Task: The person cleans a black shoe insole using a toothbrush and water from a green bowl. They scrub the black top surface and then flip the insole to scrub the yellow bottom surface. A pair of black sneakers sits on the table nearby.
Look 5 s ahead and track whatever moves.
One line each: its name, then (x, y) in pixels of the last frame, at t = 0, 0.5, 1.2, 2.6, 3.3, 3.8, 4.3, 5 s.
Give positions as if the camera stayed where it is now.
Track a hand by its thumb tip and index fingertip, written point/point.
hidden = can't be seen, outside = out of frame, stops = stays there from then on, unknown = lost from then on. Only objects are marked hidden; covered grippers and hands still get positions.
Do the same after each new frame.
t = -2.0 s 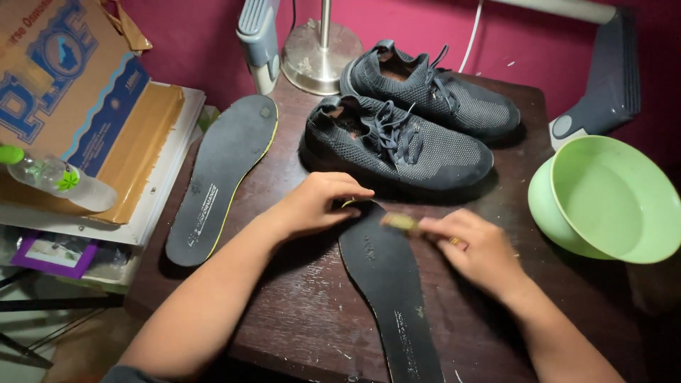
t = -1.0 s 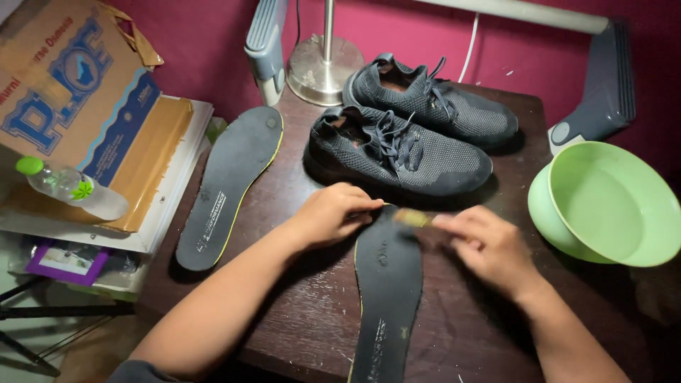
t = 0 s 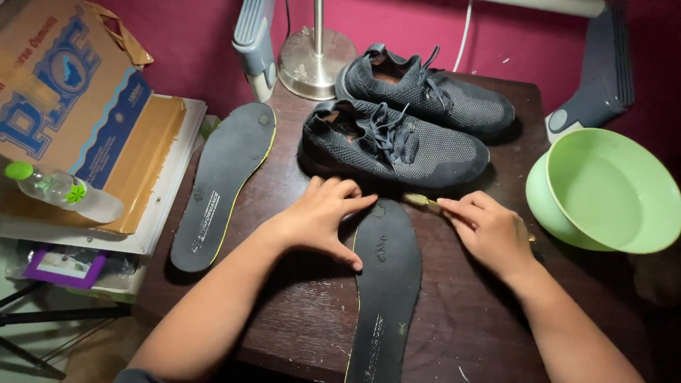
black and yellow shoe insole: (385, 292) (385, 292) (383, 294) (383, 294) (384, 302) (388, 303) (408, 284) (408, 251)
yellow toothbrush: (466, 218) (434, 232) (423, 239) (462, 223) (474, 223) (469, 238) (473, 224) (459, 237)
left hand: (358, 273)/(373, 200) (358, 274)/(372, 200) (356, 274)/(372, 200) (361, 271)/(371, 201) (387, 229)/(405, 216) (387, 232)/(410, 215) (366, 220)/(362, 209) (362, 228)/(354, 218)
right hand: (456, 216)/(441, 203) (425, 239)/(404, 223) (414, 245)/(394, 233) (456, 226)/(438, 215) (471, 229)/(452, 214) (462, 246)/(442, 235) (466, 232)/(450, 218) (451, 241)/(432, 222)

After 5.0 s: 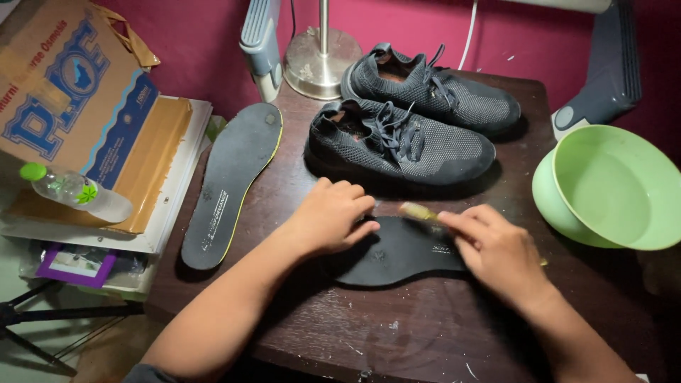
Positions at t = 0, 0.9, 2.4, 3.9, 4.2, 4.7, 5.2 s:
black and yellow shoe insole: (417, 248) (414, 247) (380, 286) (389, 286) (387, 291) (358, 249) (386, 244)
yellow toothbrush: (468, 234) (452, 246) (458, 243) (494, 233) (484, 215) (570, 223) (505, 211)
left hand: (372, 226)/(363, 216) (384, 242)/(376, 222) (396, 251)/(378, 234) (388, 246)/(379, 243) (409, 281)/(396, 234) (337, 257)/(351, 240) (341, 228)/(349, 249)
right hand: (460, 238)/(441, 219) (447, 257)/(426, 236) (450, 252)/(432, 232) (480, 236)/(467, 215) (478, 216)/(470, 202) (552, 229)/(568, 225) (503, 212)/(502, 205)

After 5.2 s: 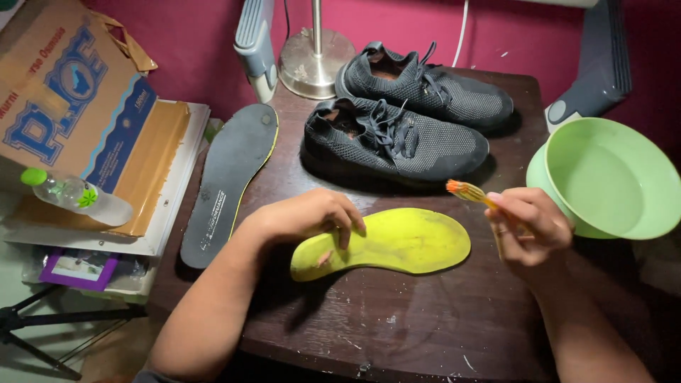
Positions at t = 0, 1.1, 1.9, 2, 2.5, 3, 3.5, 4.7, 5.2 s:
black and yellow shoe insole: (381, 242) (374, 243) (381, 244) (382, 243) (383, 242) (380, 252) (372, 253) (384, 265) (386, 266)
yellow toothbrush: (496, 206) (456, 225) (617, 181) (628, 188) (638, 177) (494, 223) (450, 255) (457, 233) (486, 217)
left hand: (336, 227)/(344, 247) (387, 254)/(389, 241) (386, 255)/(389, 235) (387, 255)/(388, 237) (386, 254)/(389, 236) (383, 267)/(391, 220) (381, 267)/(389, 222) (393, 287)/(372, 234) (404, 293)/(369, 238)
right hand: (493, 207)/(492, 200) (434, 234)/(447, 236) (624, 186)/(615, 176) (635, 188)/(626, 182) (651, 180)/(645, 168) (479, 223)/(455, 205) (441, 271)/(421, 257) (445, 241)/(424, 227) (473, 218)/(462, 203)

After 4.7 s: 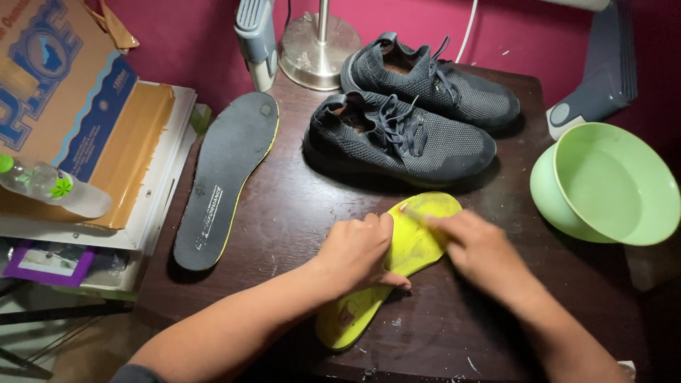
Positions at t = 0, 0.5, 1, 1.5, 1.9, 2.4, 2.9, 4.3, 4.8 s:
black and yellow shoe insole: (389, 266) (391, 266) (383, 279) (378, 288) (377, 285) (372, 287) (372, 288) (367, 288) (366, 287)
yellow toothbrush: (463, 234) (493, 218) (488, 221) (462, 251) (463, 250) (466, 243) (481, 227) (476, 249) (494, 237)
left hand: (398, 288)/(378, 234) (409, 294)/(373, 238) (394, 300)/(367, 247) (398, 281)/(384, 231) (390, 275)/(379, 230) (393, 285)/(388, 213) (392, 284)/(390, 210) (375, 298)/(394, 208) (375, 300)/(393, 210)
right hand: (450, 242)/(430, 227) (479, 219)/(468, 203) (474, 225)/(456, 210) (463, 262)/(432, 239) (443, 255)/(430, 244) (454, 248)/(427, 235) (467, 223)/(449, 211) (466, 259)/(437, 248) (481, 244)/(450, 224)

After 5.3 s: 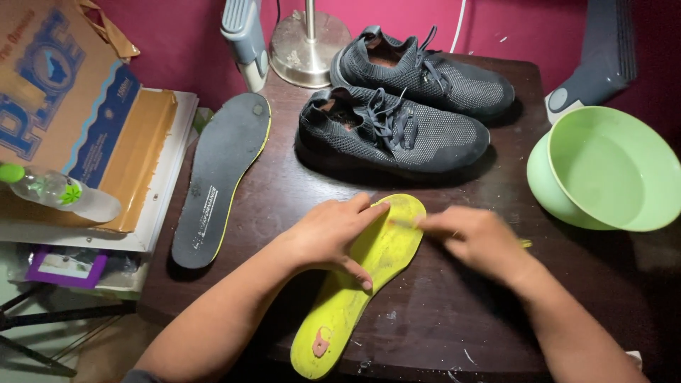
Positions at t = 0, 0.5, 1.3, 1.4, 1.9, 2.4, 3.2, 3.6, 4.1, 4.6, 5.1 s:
yellow toothbrush: (460, 232) (466, 224) (441, 253) (449, 238) (459, 229) (471, 219) (462, 223) (445, 241) (443, 238) (462, 220) (469, 227)
left hand: (367, 297)/(387, 201) (367, 294)/(387, 201) (366, 290)/(386, 200) (367, 290)/(385, 201) (368, 292)/(385, 203) (373, 292)/(381, 211) (369, 267)/(346, 212) stops
right hand: (446, 238)/(418, 229) (446, 229)/(427, 220) (429, 262)/(405, 254) (440, 244)/(413, 234) (444, 225)/(426, 216) (449, 213)/(435, 206) (440, 218)/(425, 207) (418, 234)/(403, 225) (412, 243)/(402, 228) (437, 216)/(421, 205) (445, 226)/(431, 212)

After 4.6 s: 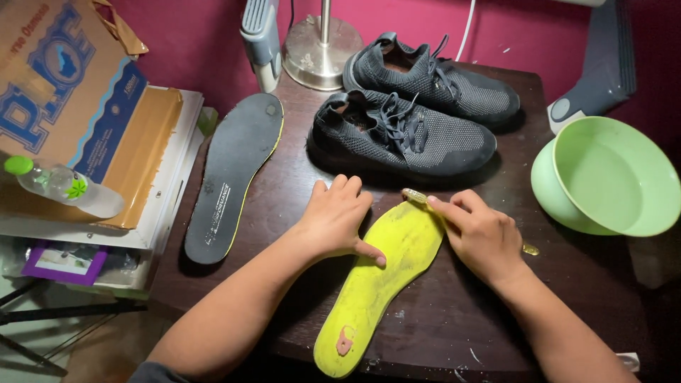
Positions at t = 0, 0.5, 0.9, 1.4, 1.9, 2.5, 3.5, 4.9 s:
yellow toothbrush: (470, 221) (477, 229) (467, 233) (442, 249) (479, 221) (454, 233) (473, 228) (493, 222)
left hand: (383, 265)/(358, 213) (382, 265)/(359, 213) (383, 264)/(359, 213) (381, 262)/(359, 215) (383, 264)/(367, 215) (384, 263)/(368, 215) (384, 260)/(369, 215) (387, 270)/(386, 227)
right hand: (445, 218)/(430, 206) (453, 228)/(439, 214) (445, 238)/(430, 222) (423, 246)/(405, 243) (454, 216)/(439, 203) (433, 234)/(418, 227) (449, 229)/(437, 218) (474, 220)/(461, 206)

